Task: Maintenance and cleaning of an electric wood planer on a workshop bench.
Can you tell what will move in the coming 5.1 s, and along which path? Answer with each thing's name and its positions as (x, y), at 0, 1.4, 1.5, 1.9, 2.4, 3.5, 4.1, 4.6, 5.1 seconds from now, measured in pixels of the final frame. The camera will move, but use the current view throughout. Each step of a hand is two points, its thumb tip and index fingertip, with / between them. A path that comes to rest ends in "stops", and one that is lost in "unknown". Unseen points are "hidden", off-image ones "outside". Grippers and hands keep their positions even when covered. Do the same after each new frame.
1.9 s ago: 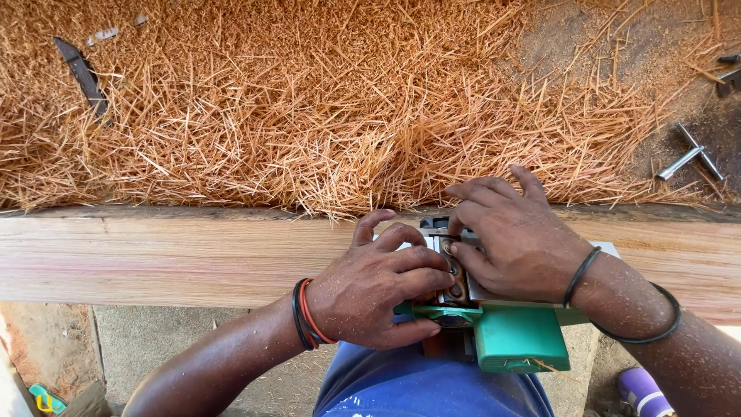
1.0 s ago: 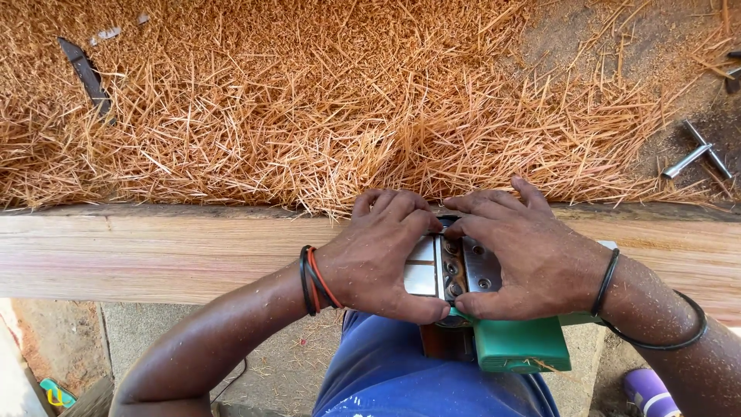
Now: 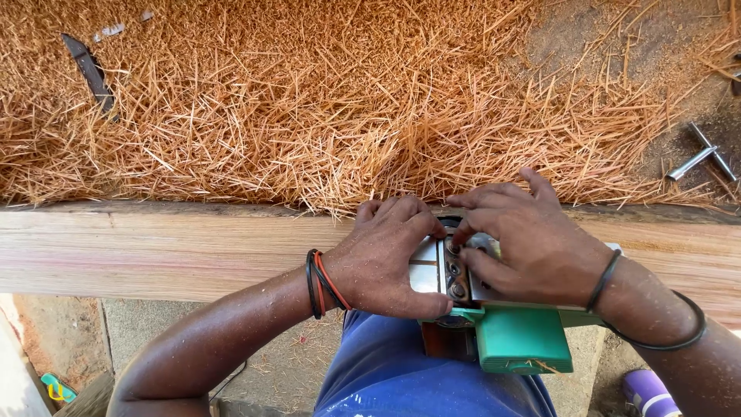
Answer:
rusty three-hole blade clamp plate: (456, 271) (452, 265) (453, 266) (452, 265) (451, 264) (447, 262) stops
right hand: (463, 267)/(453, 240) (465, 298)/(468, 278) (463, 296)/(468, 277) (467, 295)/(469, 275) (465, 292)/(467, 271) (457, 291)/(463, 273) (454, 288)/(457, 259) (453, 288)/(451, 256) (457, 285)/(459, 259)

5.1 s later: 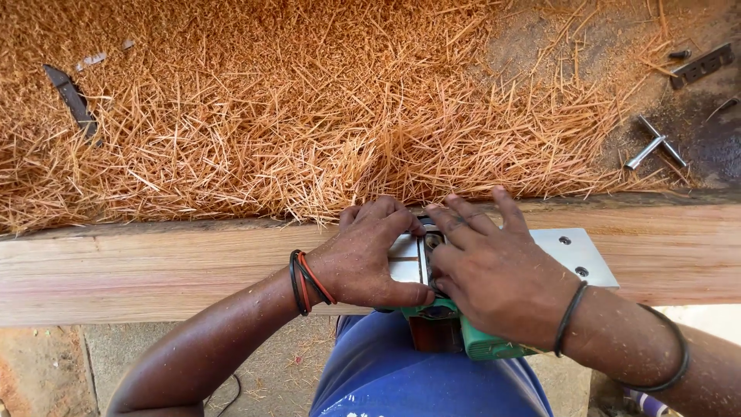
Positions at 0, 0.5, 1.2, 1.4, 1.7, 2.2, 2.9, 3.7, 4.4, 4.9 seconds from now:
rusty three-hole blade clamp plate: (431, 257) (429, 258) (428, 258) (434, 263) (435, 264) (438, 268) (437, 272) (438, 273) (434, 267) (431, 264)
right hand: (445, 281)/(447, 257) (443, 281)/(423, 243) (442, 282)/(443, 252) (452, 274)/(445, 244) (459, 254)/(452, 234) (441, 248)/(435, 228) (440, 247)/(439, 220) (443, 249)/(441, 225) (452, 285)/(443, 258) (443, 288)/(432, 256)

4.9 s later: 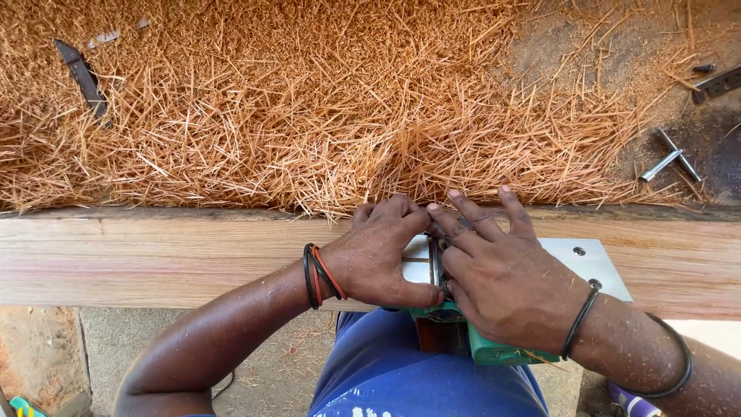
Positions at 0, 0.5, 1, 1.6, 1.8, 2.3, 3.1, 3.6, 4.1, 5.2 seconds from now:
green electric wood planer: (483, 294) (483, 294) (484, 295) (497, 293) (498, 293) (496, 297) (497, 301) (497, 296) (492, 295) (489, 294)
rusty three-hole blade clamp plate: (442, 262) (447, 265) (448, 268) (447, 269) (446, 272) (446, 273) (453, 276) (456, 274) (456, 273) (452, 269)
small dark bolt: hidden hidden hidden hidden hidden hidden (513, 241) (487, 252) (455, 265) (450, 252)
left hand: (433, 305)/(431, 229) (431, 305)/(434, 235) (429, 307)/(437, 234) (429, 309)/(433, 236) (428, 308)/(432, 236) (423, 306)/(433, 239) (431, 318)/(439, 241) (419, 341)/(453, 257) (443, 309)/(448, 241) (438, 304)/(439, 247)
right hand: (454, 287)/(444, 254) (464, 238)/(459, 217) (454, 247)/(444, 222) (584, 149)/(594, 143) outside outside (532, 238)/(523, 227) (504, 257)/(497, 236) (473, 276)/(462, 260) (459, 272)/(461, 258)

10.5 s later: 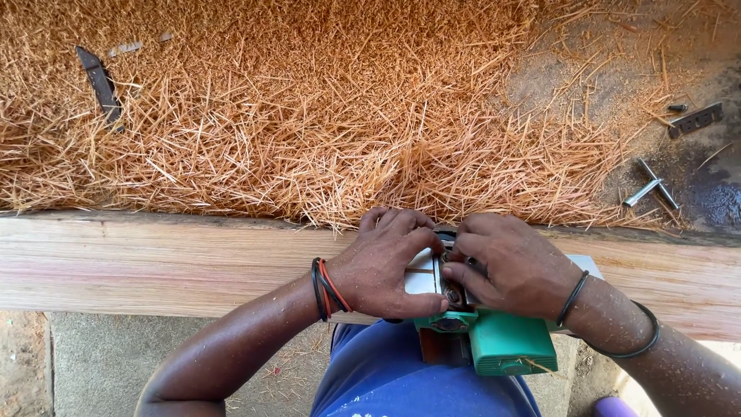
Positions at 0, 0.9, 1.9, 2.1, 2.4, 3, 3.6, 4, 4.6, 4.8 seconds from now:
right hand: (451, 278)/(455, 258) (451, 279)/(455, 261) (450, 280)/(448, 257) (450, 279)/(445, 258) (451, 275)/(450, 251) (447, 276)/(445, 248) (448, 273)/(448, 246) (450, 275)/(448, 246) (452, 276)/(443, 248) (448, 277)/(442, 252)

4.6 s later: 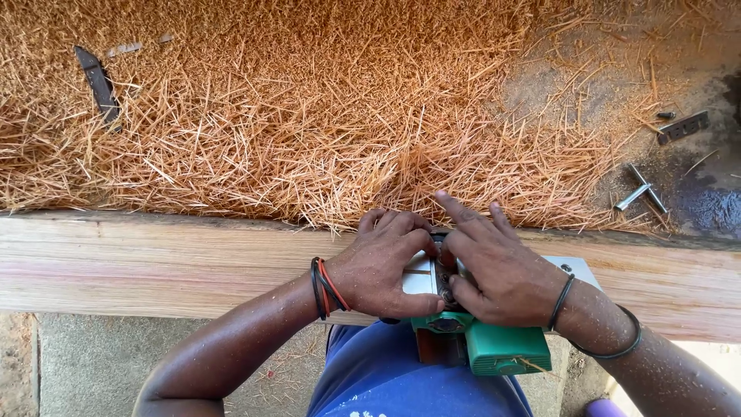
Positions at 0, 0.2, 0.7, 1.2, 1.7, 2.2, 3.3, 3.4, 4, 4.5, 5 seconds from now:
rusty three-hole blade clamp plate: (446, 280) (446, 283) (447, 283) (447, 283) (446, 284) (445, 282) (454, 295) stops
left hand: (433, 313)/(431, 256) (434, 312)/(432, 254) (435, 313)/(432, 254) (434, 314)/(432, 255) (435, 314)/(433, 254) (434, 313)/(431, 256) (457, 282)/(448, 276) (459, 285)/(448, 277) (462, 283)/(449, 273) (464, 287)/(449, 276) (455, 282)/(445, 274)
right hand: (451, 277)/(443, 249) (448, 277)/(442, 253) (448, 277)/(446, 252) (447, 277)/(446, 252) (447, 277)/(446, 251) (443, 275)/(445, 248) (566, 260)/(573, 240) (566, 260)/(571, 241) (565, 254)/(567, 237) stops

